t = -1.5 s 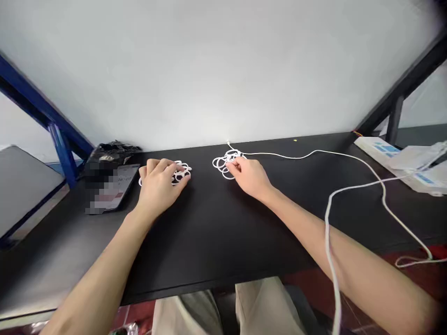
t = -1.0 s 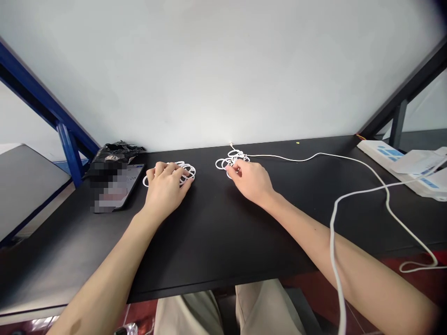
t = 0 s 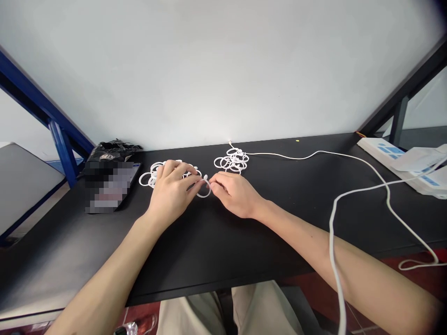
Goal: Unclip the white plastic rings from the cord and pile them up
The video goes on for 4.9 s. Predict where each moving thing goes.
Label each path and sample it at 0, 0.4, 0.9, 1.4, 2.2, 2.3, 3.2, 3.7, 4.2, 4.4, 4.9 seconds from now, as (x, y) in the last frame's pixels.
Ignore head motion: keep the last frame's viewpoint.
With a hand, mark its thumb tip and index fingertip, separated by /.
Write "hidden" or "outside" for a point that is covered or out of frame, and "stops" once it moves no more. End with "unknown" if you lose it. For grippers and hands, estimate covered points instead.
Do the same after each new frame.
white plastic ring: (203, 188) (207, 180) (233, 156) hidden hidden hidden hidden hidden hidden hidden hidden
white plastic ring: hidden hidden (195, 174) (199, 175) (209, 189) (210, 191) (235, 168) hidden hidden hidden hidden
white plastic ring: hidden hidden hidden hidden hidden hidden (191, 172) (200, 178) (205, 188) (206, 189) (209, 195)
left hand: (202, 180)/(201, 181) (206, 174)/(204, 178) (199, 179)/(197, 177) (199, 179)/(200, 182) (203, 186)/(206, 182) (203, 187)/(207, 183) (194, 180)/(192, 178) (200, 181)/(199, 183) (211, 186)/(210, 190) (207, 183)/(209, 184) (204, 188)/(203, 193)
right hand: (212, 183)/(213, 192) (213, 177)/(222, 188) (235, 149)/(238, 162) (227, 158)/(233, 166) (213, 184)/(218, 190) (211, 186)/(218, 191) (240, 159)/(245, 174) (231, 158)/(242, 172) (217, 180)/(223, 190) (215, 182)/(222, 192) (211, 189)/(217, 192)

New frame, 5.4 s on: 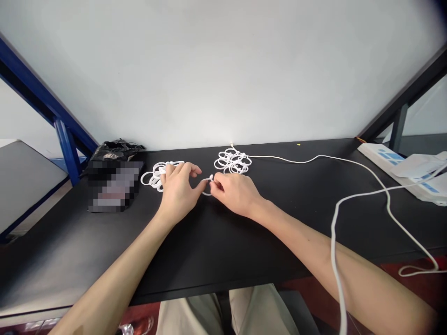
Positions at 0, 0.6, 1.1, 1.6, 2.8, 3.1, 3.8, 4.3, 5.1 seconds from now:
white plastic ring: (207, 186) (233, 167) hidden hidden hidden hidden hidden hidden hidden
white plastic ring: hidden (174, 195) (188, 193) (208, 186) (234, 168) hidden hidden hidden hidden
white plastic ring: hidden hidden hidden hidden hidden hidden (209, 183) (207, 196) (238, 166)
left hand: (203, 180)/(198, 176) (177, 183)/(183, 180) (187, 184)/(187, 187) (205, 183)/(202, 184) (190, 182)/(189, 185) (189, 183)/(193, 183) (210, 189)/(208, 188) (204, 187)/(206, 178) (169, 176)/(170, 175)
right hand: (215, 183)/(221, 192) (237, 159)/(239, 168) (227, 164)/(231, 169) (216, 185)/(224, 198) (237, 160)/(242, 173) (240, 163)/(242, 176) (213, 178)/(220, 192) (213, 194)/(220, 204) (245, 162)/(250, 177)

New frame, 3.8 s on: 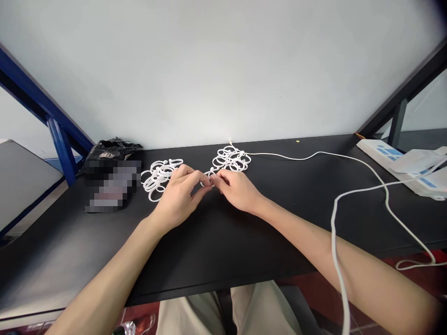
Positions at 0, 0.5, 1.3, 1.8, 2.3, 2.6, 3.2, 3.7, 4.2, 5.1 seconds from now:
white plastic ring: (207, 181) (205, 194) (237, 163) hidden hidden hidden hidden hidden hidden hidden
white plastic ring: hidden hidden hidden hidden (205, 188) (207, 190) (226, 170) hidden hidden hidden
left hand: (208, 187)/(207, 186) (202, 185)/(205, 176) (166, 175)/(168, 173) (171, 173)/(169, 176) (203, 182)/(205, 181) (202, 184)/(204, 183) (202, 176)/(199, 175) (207, 186)/(207, 184) (172, 176)/(172, 173) (206, 186)/(204, 178)
right hand: (211, 176)/(219, 190) (212, 192)/(219, 202) (244, 160)/(249, 174) (227, 170)/(233, 179) (216, 182)/(218, 196) (209, 187)/(218, 198) (224, 164)/(229, 177) (229, 170)/(236, 180) (232, 173)/(237, 176) (214, 186)/(223, 200)

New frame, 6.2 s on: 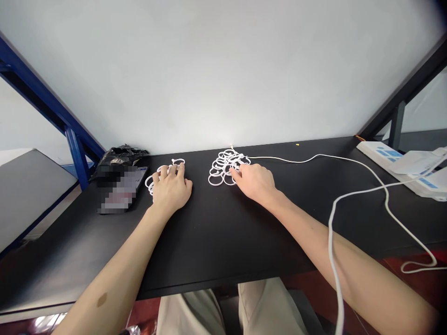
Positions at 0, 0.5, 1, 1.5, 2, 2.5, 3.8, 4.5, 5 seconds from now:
white plastic ring: hidden hidden (182, 187) (199, 191) (210, 193) (230, 175) hidden hidden hidden
white plastic ring: hidden hidden hidden hidden hidden hidden (212, 186) (206, 179) (230, 176)
left hand: (186, 178)/(184, 164) (177, 177)/(185, 168) (182, 178)/(188, 179) (196, 185)/(199, 185) (206, 187)/(209, 178) (191, 170)/(187, 168) (205, 180)/(202, 164) (203, 174)/(206, 165) (171, 181)/(176, 180)
right hand: (233, 169)/(242, 182) (229, 173)/(236, 181) (222, 180)/(228, 188) (213, 188)/(220, 193) (215, 189)/(220, 196) (231, 169)/(237, 179) (214, 183)/(223, 194) (211, 179)/(218, 189) (233, 162)/(238, 176)

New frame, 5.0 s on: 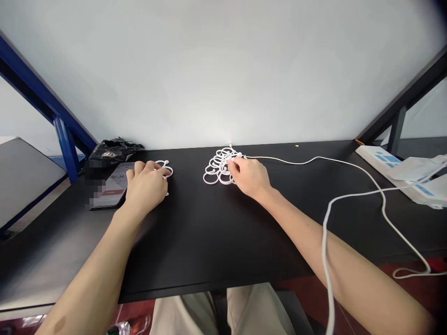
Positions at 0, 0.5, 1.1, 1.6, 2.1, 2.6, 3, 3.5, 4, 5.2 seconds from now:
white plastic ring: hidden hidden (205, 184) (204, 182) (228, 172) hidden hidden hidden hidden hidden
white plastic ring: hidden hidden hidden hidden hidden (161, 177) (197, 176) (201, 185) (206, 191) (229, 174)
left hand: (165, 177)/(170, 176) (178, 174)/(177, 178) (202, 181)/(202, 177) (201, 175)/(197, 174) (148, 175)/(145, 180) (165, 179)/(169, 174) (198, 179)/(202, 169) (200, 182)/(207, 177) (203, 185)/(213, 179) (167, 184)/(173, 185)
right hand: (231, 160)/(235, 174) (227, 160)/(232, 167) (210, 182)/(217, 191) (212, 181)/(217, 192) (227, 164)/(236, 179) (217, 170)/(225, 180) (205, 181)/(207, 170) (206, 186)/(210, 188) (208, 189)/(215, 197) (228, 164)/(242, 181)

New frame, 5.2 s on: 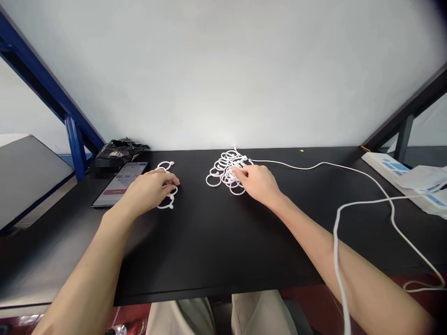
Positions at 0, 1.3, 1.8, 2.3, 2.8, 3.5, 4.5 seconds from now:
white plastic ring: (170, 189) (213, 193) (212, 185) (237, 171) hidden hidden hidden
white plastic ring: hidden (162, 196) (162, 196) (173, 190) (183, 184) (210, 183) hidden
white plastic ring: (165, 201) (165, 201) (165, 201) (165, 201) (165, 201) hidden (206, 196)
left hand: (172, 185)/(178, 186) (209, 185)/(224, 179) (208, 178)/(216, 167) (166, 189)/(180, 185) (181, 181)/(183, 181) (206, 178)/(202, 181) (204, 192)/(201, 194)
right hand: (234, 167)/(247, 184) (218, 190)/(226, 205) (220, 180)/(229, 197) (233, 163)/(246, 182) (205, 202)/(210, 205) (219, 181)/(227, 197) (209, 192)/(220, 204)

